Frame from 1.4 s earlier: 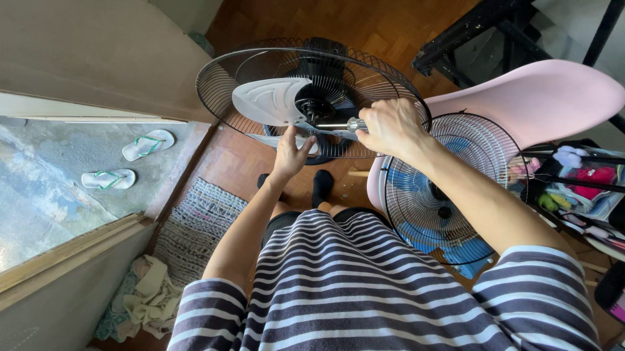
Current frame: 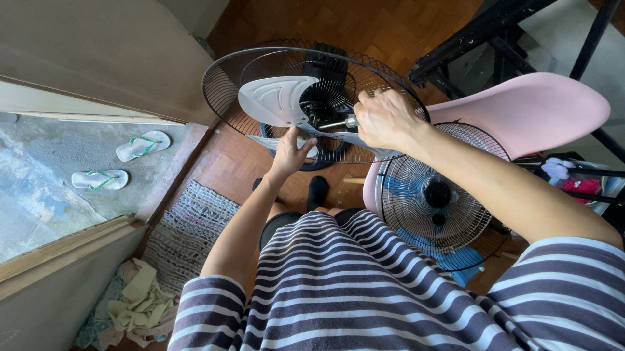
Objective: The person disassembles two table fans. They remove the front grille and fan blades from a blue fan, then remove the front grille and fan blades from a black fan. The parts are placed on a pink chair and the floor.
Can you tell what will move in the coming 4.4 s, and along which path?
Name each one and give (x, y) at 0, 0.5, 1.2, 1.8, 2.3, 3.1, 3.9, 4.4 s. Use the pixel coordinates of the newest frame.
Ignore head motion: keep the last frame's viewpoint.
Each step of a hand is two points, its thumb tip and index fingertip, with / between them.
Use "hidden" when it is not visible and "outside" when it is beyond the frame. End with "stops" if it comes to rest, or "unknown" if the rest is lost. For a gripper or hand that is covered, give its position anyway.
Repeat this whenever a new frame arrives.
left hand: (315, 141)/(305, 133) (316, 140)/(306, 132) (316, 139)/(306, 132) (316, 139)/(305, 131) (311, 141)/(299, 129) (317, 132)/(316, 121) stops

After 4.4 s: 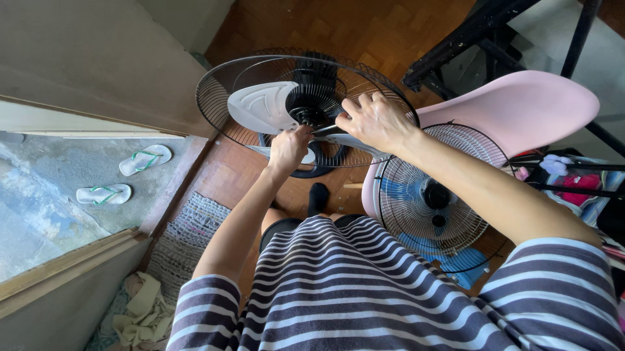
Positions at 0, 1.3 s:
screwdriver with clear handle: (339, 126) (495, 199)
left hand: (310, 136)/(308, 130) (455, 201)/(452, 202)
right hand: (355, 119)/(352, 115) (465, 207)/(483, 209)

